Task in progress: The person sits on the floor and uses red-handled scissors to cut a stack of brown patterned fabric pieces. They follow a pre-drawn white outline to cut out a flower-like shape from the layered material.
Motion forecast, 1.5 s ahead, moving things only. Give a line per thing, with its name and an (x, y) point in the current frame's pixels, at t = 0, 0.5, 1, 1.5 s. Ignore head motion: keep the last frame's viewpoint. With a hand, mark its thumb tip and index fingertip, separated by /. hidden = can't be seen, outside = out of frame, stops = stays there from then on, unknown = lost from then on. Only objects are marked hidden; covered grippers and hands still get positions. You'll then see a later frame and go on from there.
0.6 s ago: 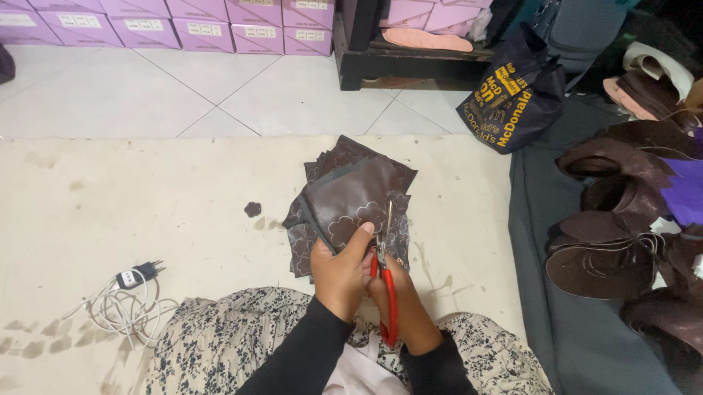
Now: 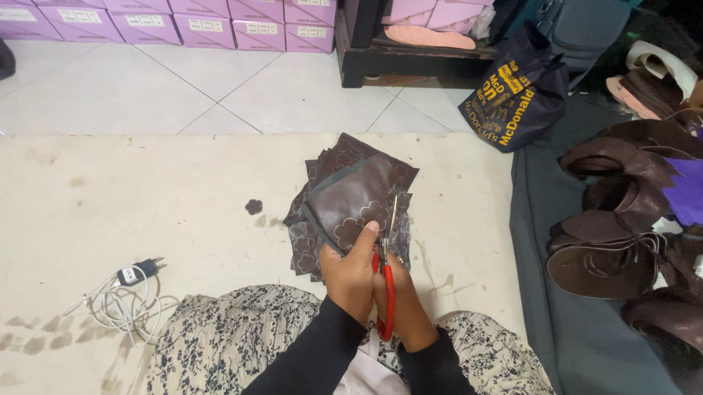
left hand: (372, 226)/(372, 228) (370, 227)/(370, 225) (369, 224)/(368, 219) (264, 215)/(316, 208)
right hand: (373, 267)/(368, 264) (365, 272)/(363, 265) (373, 267)/(366, 269) (388, 281)/(389, 282)

